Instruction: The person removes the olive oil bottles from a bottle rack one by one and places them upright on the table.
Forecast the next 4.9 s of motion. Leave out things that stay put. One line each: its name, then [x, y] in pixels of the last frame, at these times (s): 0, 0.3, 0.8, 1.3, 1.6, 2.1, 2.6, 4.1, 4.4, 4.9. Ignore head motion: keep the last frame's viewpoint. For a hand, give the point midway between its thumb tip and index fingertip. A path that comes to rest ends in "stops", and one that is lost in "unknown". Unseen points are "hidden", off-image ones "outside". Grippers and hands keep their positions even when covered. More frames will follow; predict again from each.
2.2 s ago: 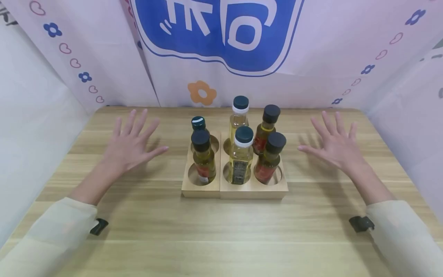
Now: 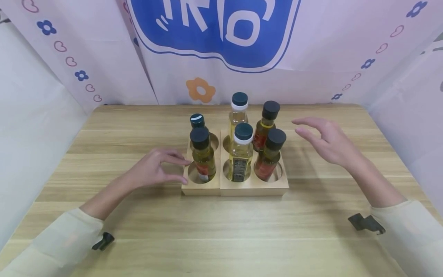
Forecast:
olive oil bottle with red label and black cap: [269, 157] [269, 157] [269, 157] [269, 157] [269, 157] [268, 157] [270, 156] [289, 138] [291, 135] [303, 127]
right hand: [288, 125] [288, 125] [284, 129] [279, 135] [272, 139] [268, 141] [271, 140] [302, 105] [306, 102] [320, 93]

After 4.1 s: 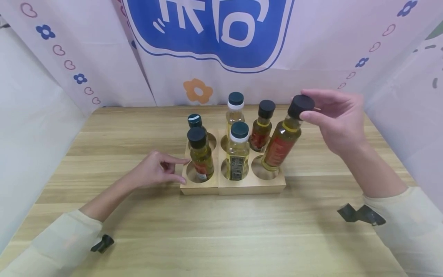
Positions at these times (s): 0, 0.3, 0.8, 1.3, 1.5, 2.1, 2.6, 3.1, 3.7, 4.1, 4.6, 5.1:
olive oil bottle with red label and black cap: [284, 136] [287, 133] [298, 125] [306, 120] [309, 116] [315, 111] [313, 111] [308, 111] [303, 111] [301, 110] [298, 106] [297, 106]
right hand: [295, 104] [299, 100] [313, 92] [323, 87] [325, 84] [328, 79] [325, 81] [317, 84] [311, 85] [308, 84] [305, 81] [302, 80]

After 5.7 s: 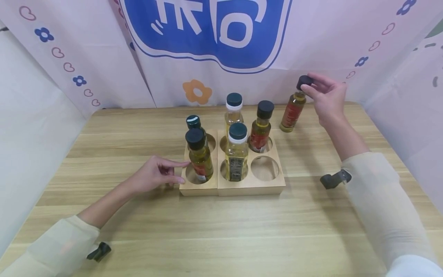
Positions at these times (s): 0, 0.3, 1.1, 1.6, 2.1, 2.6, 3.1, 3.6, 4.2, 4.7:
right hand: [297, 79] [298, 80] [298, 80] [302, 75] [308, 69] [298, 74] [280, 89] [267, 105] [262, 109] [258, 108]

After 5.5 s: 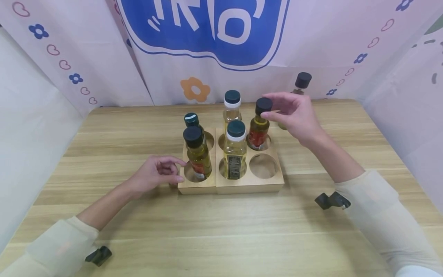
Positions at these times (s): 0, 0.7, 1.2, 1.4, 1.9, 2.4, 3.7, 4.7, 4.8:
olive oil bottle with red label and black cap: [259, 125] [259, 126] [260, 123] [261, 122] [263, 119] [264, 116] [267, 111] [272, 106] [273, 106]
right hand: [256, 107] [257, 107] [257, 104] [259, 102] [262, 93] [265, 88] [269, 80] [275, 75] [275, 74]

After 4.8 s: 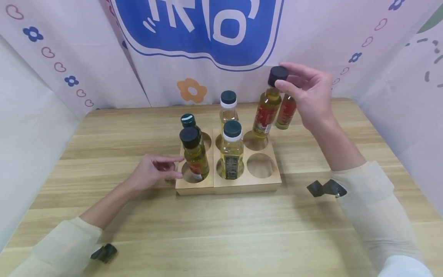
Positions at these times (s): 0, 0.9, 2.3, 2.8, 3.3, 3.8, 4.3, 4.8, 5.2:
olive oil bottle with red label and black cap: [269, 105] [274, 92] [268, 99] [264, 101] stops
right hand: [270, 75] [277, 61] [266, 74] [262, 78] [262, 78] [262, 78] [264, 77] [270, 73] [265, 76]

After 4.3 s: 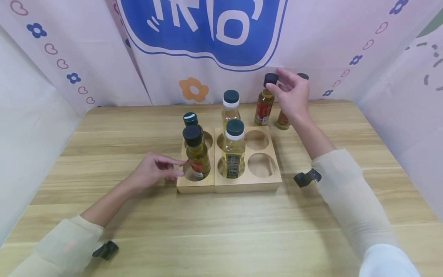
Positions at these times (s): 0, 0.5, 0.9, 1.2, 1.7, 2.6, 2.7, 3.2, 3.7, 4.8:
right hand: [266, 77] [272, 73] [268, 76] [264, 86] [255, 104] [238, 118] [234, 120] [223, 128] stops

